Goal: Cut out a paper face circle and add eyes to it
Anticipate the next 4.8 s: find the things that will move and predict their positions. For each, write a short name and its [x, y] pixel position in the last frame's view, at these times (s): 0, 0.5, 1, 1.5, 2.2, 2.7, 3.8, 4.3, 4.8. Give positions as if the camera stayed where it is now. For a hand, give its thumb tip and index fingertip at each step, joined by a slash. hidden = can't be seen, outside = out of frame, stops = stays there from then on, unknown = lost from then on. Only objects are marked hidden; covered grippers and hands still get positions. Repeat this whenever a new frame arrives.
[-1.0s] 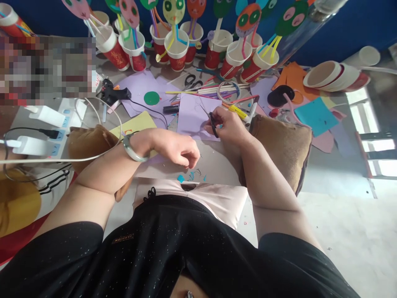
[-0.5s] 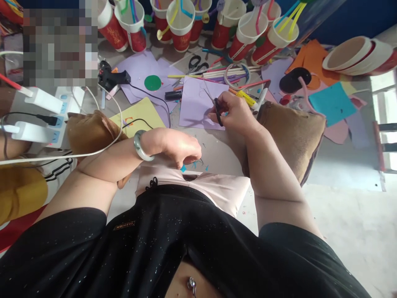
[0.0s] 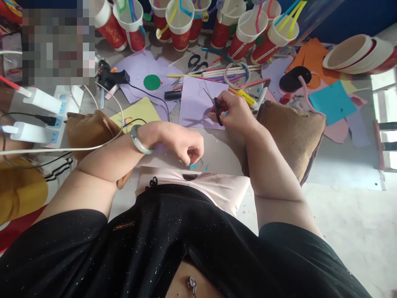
small blue paper piece: [192, 166] [211, 140] [208, 135] [213, 138] [185, 132] [174, 130] stops
left hand: [186, 163]/[188, 167] [217, 137]/[213, 134] [209, 138]/[210, 128] [220, 140]/[212, 137] [198, 126]/[199, 127] [168, 119]/[176, 127] [179, 168]/[192, 168] [177, 166]/[198, 165] unknown

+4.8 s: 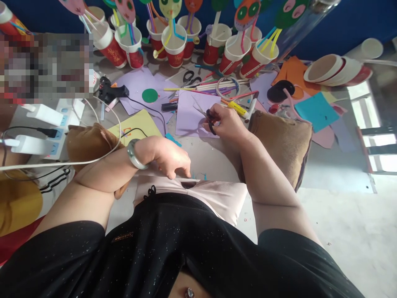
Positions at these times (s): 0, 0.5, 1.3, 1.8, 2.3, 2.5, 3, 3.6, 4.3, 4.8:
black-handled scissors: [207, 116] [207, 116] [207, 117] [219, 107] [238, 103] [234, 114] [213, 134] [226, 126] [227, 124] [222, 131]
small blue paper piece: [170, 137] [170, 137] [188, 122] [202, 110] [207, 110] [207, 114] [205, 111] [204, 107] [205, 112] [203, 113]
right hand: [199, 126]/[209, 119] [201, 126]/[210, 119] [205, 126]/[211, 119] [203, 114]/[215, 112] [204, 116]/[216, 111] [207, 114]/[219, 112] [204, 121]/[209, 125] [201, 121]/[214, 122] [201, 121]/[216, 113] [198, 127]/[213, 117]

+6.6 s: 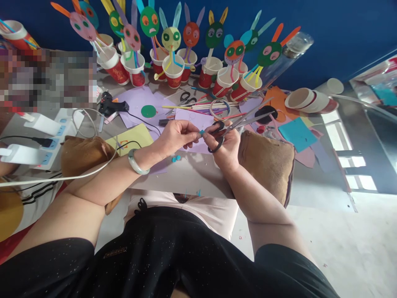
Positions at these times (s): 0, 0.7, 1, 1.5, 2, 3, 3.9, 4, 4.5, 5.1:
black-handled scissors: [227, 130] [227, 131] [229, 131] [233, 132] [236, 133] [230, 132] [201, 141] [199, 141] [198, 141] [201, 136]
small blue paper piece: [202, 133] [202, 134] [202, 134] [203, 132] [205, 134] [202, 133] [186, 103] [185, 102] [186, 104] [197, 116]
left hand: [201, 136]/[198, 136] [199, 136]/[198, 137] [200, 135]/[198, 137] [204, 134]/[201, 134] [209, 138]/[200, 137] [199, 135]/[196, 135] [189, 106]/[179, 112] [187, 105]/[178, 111] [188, 105]/[178, 111] [203, 117]/[190, 123]
right hand: [198, 134]/[213, 130] [197, 135]/[216, 131] [198, 134]/[218, 132] [199, 135]/[218, 133] [202, 135]/[220, 134] [196, 136]/[214, 134] [197, 155]/[193, 155] [195, 156]/[193, 157] [194, 157]/[193, 157] [187, 149]/[197, 147]

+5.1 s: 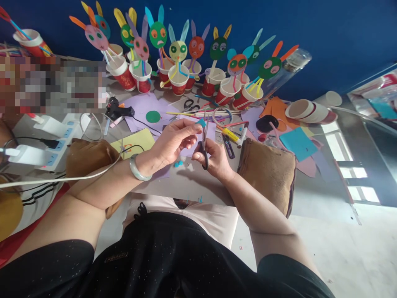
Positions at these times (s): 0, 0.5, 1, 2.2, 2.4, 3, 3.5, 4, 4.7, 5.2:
left hand: [207, 124]/[194, 130] [209, 125]/[195, 132] [207, 126]/[194, 131] [204, 128]/[192, 132] [202, 127]/[192, 131] [202, 126]/[193, 130] [198, 126]/[192, 129] [197, 125]/[190, 128] [206, 125]/[193, 129] [199, 128]/[192, 127]

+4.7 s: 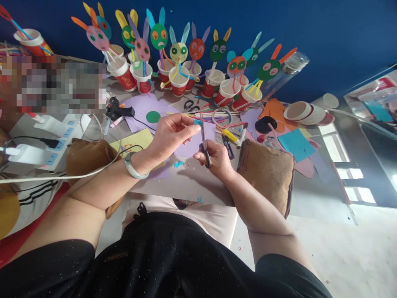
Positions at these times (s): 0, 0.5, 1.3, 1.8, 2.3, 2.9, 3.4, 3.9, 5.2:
left hand: [206, 126]/[193, 129] [199, 129]/[192, 128] stops

